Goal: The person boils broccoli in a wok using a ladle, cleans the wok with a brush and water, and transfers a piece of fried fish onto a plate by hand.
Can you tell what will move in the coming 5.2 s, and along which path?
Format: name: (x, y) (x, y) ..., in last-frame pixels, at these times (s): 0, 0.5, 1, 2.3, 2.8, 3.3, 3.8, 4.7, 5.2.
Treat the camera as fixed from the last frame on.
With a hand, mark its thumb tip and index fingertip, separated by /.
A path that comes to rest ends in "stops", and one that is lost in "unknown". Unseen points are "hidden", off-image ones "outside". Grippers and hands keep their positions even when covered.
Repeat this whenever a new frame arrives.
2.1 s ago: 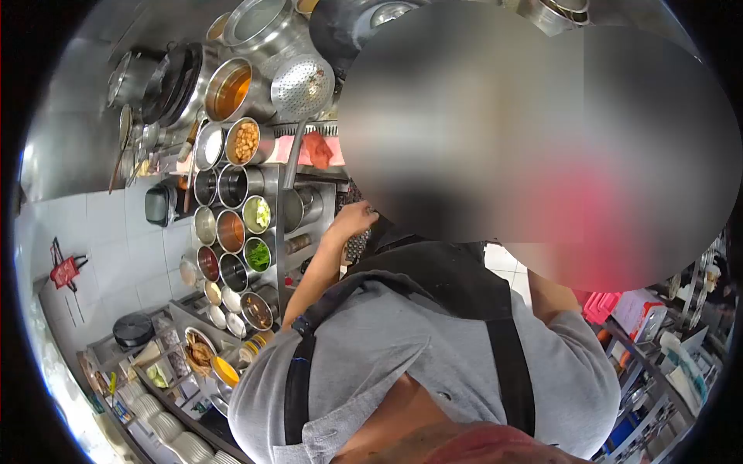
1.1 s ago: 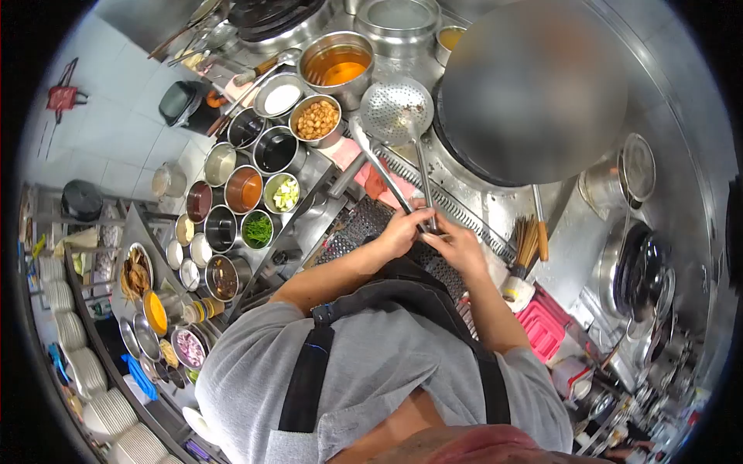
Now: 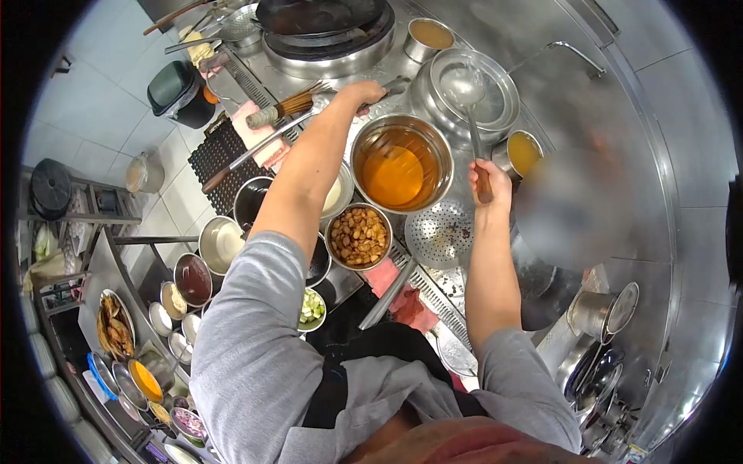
long steel ladle with wooden handle: (474, 133) (487, 116) (492, 139) (536, 368) hidden hidden hidden (552, 372) (547, 370)
metal wok spatula: (392, 87) (409, 79) (405, 94) hidden hidden hidden hidden hidden hidden
broccoli florets: hidden hidden hidden hidden hidden hidden hidden (493, 264) (534, 263)
left hand: (390, 88)/(376, 105) (399, 88)/(390, 97) (387, 95)/(384, 92) (326, 315)/(329, 325) (328, 352)/(322, 350) outside outside (528, 376)/(530, 372) (487, 411)/(478, 408)
right hand: (480, 160)/(479, 163) (490, 173)/(494, 160) (504, 192)/(501, 184) (511, 406)/(523, 396) (506, 401)/(519, 393) (484, 385)/(487, 379) (471, 403)/(475, 403) (530, 421)/(533, 414) (531, 427)/(539, 417)

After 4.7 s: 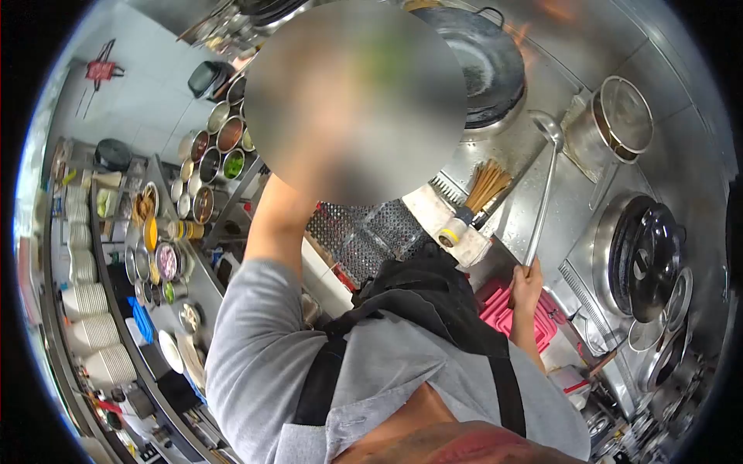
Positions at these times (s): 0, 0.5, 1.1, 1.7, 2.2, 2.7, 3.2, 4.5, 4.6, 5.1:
long steel ladle with wooden handle: (546, 197) (533, 190) (464, 101) (475, 101) (464, 98) outside outside (356, 67) (358, 64) outside
perforated steel skimmer: (359, 67) (359, 67) (359, 67) (359, 67) (359, 67) (359, 68) (351, 64) (345, 53) (344, 46) (348, 60)
small steel bowl: hidden (329, 85) (332, 435) hidden hidden hidden hidden hidden hidden hidden
broccoli florets: (377, 58) (451, 65) stops
left hand: (354, 63)/(349, 56) (315, 106)/(305, 103) (316, 421)/(316, 420) (317, 400)/(318, 394) (260, 221)/(258, 209) (296, 109)/(296, 116) (292, 94)/(296, 96) (297, 103)/(296, 97) (293, 99)/(291, 91) (287, 97)/(290, 94)
right hand: (519, 266)/(525, 255) (522, 275)/(533, 257) (471, 163)/(472, 154) (469, 162)/(477, 153) (468, 168)/(479, 149) (374, 11)/(381, 4) outside (359, 123)/(370, 103) (352, 124)/(367, 105) (351, 0)/outside

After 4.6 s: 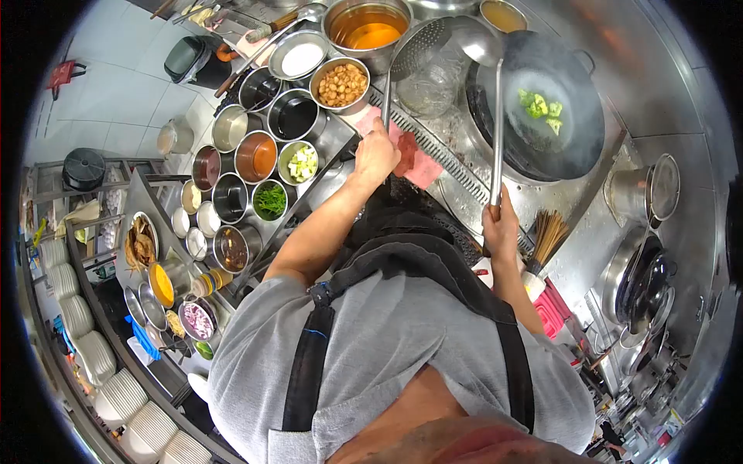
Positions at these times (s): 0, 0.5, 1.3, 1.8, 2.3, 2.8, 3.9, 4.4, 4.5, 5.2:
long steel ladle with wooden handle: (498, 128) outside outside (504, 81) (604, 213) (554, 247) stops
perforated steel skimmer: (427, 56) (426, 71) (443, 11) (437, 20) (436, 58) (441, 53) (428, 62) (433, 96) stops
bamboo wok brush: (544, 244) (544, 244) (544, 244) (544, 244) (544, 244) (544, 244) (513, 212) (529, 228) (549, 242) (535, 225)
left hand: (388, 144)/(379, 127) (373, 135)/(371, 126) (421, 30)/(417, 32) (419, 55)/(411, 49) (375, 129)/(373, 107) (399, 94)/(391, 78) (374, 105)/(373, 101) (360, 145)/(359, 143) (354, 144)/(351, 135) (521, 175)/(524, 163)
right hand: (487, 210)/(503, 187) (461, 3)/(467, 4) (501, 8)/(498, 12) (507, 127)/(517, 111) (568, 264)/(587, 253) (533, 288)/(542, 284) (528, 244)/(527, 226) (539, 260)/(540, 244) (555, 266)/(560, 255) (537, 295)/(543, 293)

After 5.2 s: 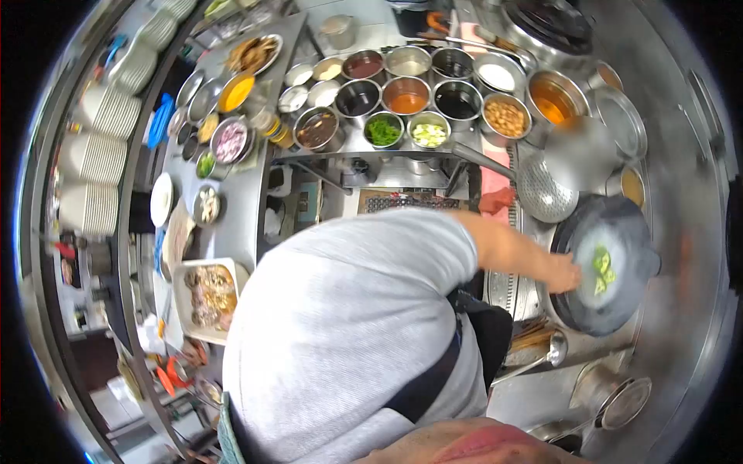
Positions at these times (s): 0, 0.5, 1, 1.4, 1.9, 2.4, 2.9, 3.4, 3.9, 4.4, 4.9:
long steel ladle with wooden handle: (522, 369) (540, 404) (602, 316) (646, 245) (642, 153) (641, 163) (650, 327) (629, 366) (643, 195) (619, 120) (681, 197)
left hand: (560, 287)/(568, 282) (558, 284)/(560, 278) (503, 255)/(518, 250) (397, 194)/(396, 193) (357, 204)/(355, 207) (372, 191)/(374, 188) (376, 218)/(377, 217) (397, 211)/(403, 211) (352, 234)/(352, 234) (377, 194)/(378, 199) (393, 197)/(391, 201)
right hand: (483, 387)/(487, 391) (510, 409)/(518, 414) (570, 360)/(582, 354) (629, 270)/(636, 268) (634, 160)/(636, 165) (653, 143)/(652, 146) (645, 328)/(641, 331) (607, 381)/(612, 381) (642, 186)/(645, 187) (633, 123)/(631, 125) (689, 206)/(685, 208)

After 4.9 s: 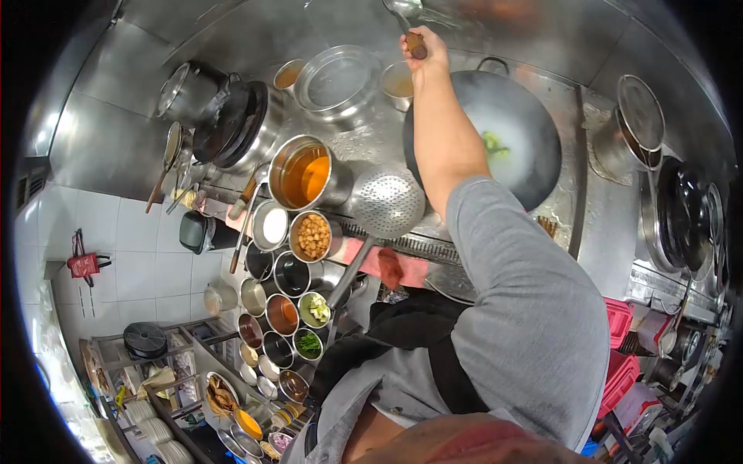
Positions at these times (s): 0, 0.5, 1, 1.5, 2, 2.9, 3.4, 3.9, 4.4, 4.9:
long steel ladle with wooden handle: (406, 26) (580, 124) hidden hidden hidden hidden hidden hidden hidden hidden
left hand: (367, 352)/(371, 351) (390, 358)/(393, 356) (406, 386)/(404, 382) (444, 413)/(446, 408) (520, 423)/(517, 417) outside unknown
right hand: (410, 29)/(413, 33) (577, 155)/(580, 150) (535, 310)/(540, 296) (418, 350)/(413, 344) (381, 460)/(384, 457) outside (435, 453)/(426, 453) outside unknown

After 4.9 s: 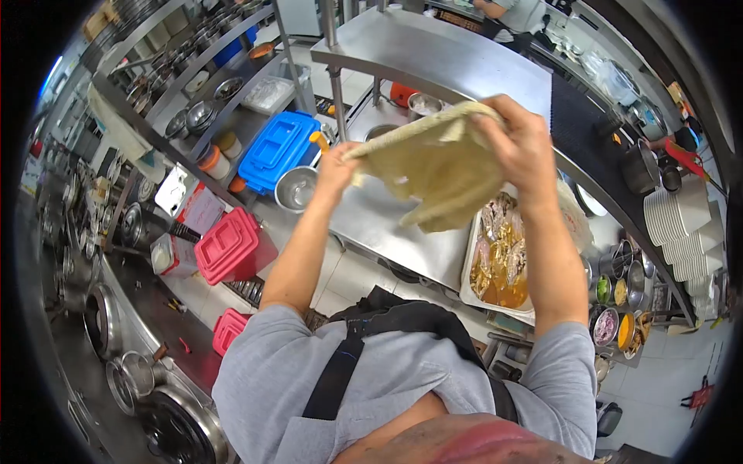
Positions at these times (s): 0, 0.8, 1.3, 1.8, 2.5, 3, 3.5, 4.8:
pale yellow cloth: (432, 162) (462, 70) (473, 94) (449, 210) (403, 284) (406, 223) (460, 58) (448, 68)
left hand: (362, 164)/(368, 150) outside (520, 68)/(526, 69) (454, 201)/(467, 205) (336, 229)/(353, 222) (334, 196)/(344, 171) outside (415, 42)/(406, 30)
right hand: (476, 118)/(477, 111) (541, 50)/(546, 46) (523, 226)/(522, 216) (506, 302)/(531, 276) (474, 300)/(475, 280) (523, 178)/(519, 165) (543, 17)/(552, 20) (514, 133)/(523, 124)

